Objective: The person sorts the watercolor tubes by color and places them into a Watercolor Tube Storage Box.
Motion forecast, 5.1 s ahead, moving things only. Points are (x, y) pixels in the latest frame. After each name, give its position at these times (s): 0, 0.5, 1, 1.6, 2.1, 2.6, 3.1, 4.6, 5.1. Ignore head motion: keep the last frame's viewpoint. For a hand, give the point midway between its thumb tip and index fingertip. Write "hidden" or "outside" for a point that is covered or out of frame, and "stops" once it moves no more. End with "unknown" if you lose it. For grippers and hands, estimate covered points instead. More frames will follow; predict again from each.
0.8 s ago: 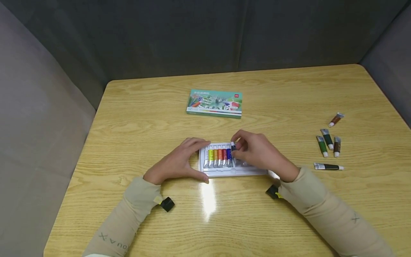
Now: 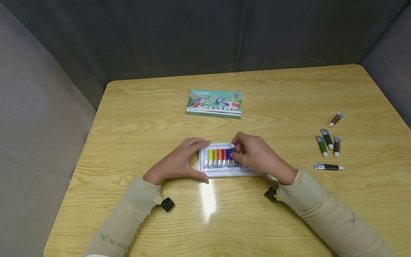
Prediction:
right hand: (238, 150) (237, 151) (237, 150) (237, 149) (238, 149) (238, 149) (238, 151) (256, 140) (289, 134)

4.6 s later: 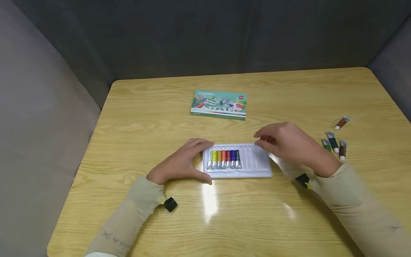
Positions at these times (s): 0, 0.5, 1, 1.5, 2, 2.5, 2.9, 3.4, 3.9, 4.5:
green paint tube: (327, 146) (327, 146) (327, 146) (325, 151) (318, 148) (311, 148) (300, 144) (271, 150) (248, 151) (242, 155)
right hand: (260, 141) (295, 136) (327, 144) (326, 152) (318, 148) (306, 150) (294, 145) (268, 147) (251, 146) (246, 150)

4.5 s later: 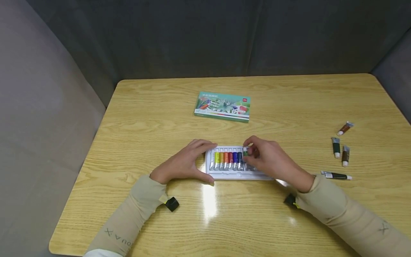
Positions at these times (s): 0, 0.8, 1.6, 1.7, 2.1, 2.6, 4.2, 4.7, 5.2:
right hand: (249, 152) (248, 154) (248, 154) (248, 154) (248, 154) (247, 155) (307, 131) unknown

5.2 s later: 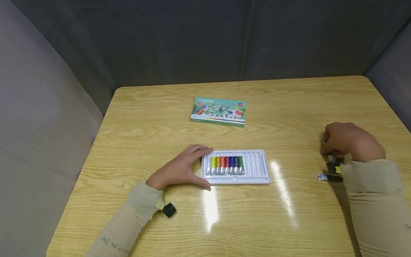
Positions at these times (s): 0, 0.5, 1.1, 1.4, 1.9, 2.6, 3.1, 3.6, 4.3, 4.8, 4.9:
dark green paint tube: (330, 151) (322, 146) (303, 142) (300, 146) (287, 146) (259, 150) (248, 155) (246, 160) stops
right hand: (327, 148) (319, 140) (306, 146) (296, 146) (283, 145) (259, 149) (249, 153) (247, 158) stops

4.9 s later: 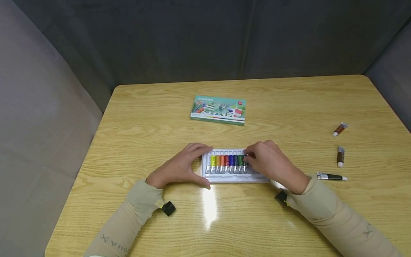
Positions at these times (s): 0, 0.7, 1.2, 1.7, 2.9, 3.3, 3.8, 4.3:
right hand: (249, 155) (249, 157) (248, 157) (247, 157) (271, 145) (284, 137) (303, 124) (329, 124)

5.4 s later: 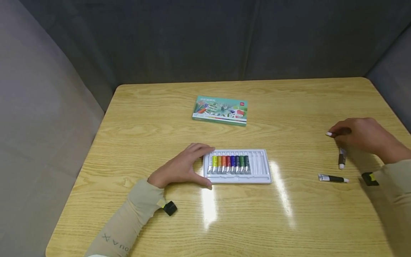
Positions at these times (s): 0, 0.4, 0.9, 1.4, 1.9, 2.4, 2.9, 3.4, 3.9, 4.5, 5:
reddish-brown paint tube: (338, 132) (336, 135) (332, 134) (325, 133) (305, 134) (289, 139) (268, 147) (253, 155) (252, 158) (251, 161) (252, 162)
right hand: (336, 134) (331, 134) (327, 133) (320, 133) (303, 132) (288, 136) (269, 145) (256, 151) (255, 155) (253, 158) (254, 158)

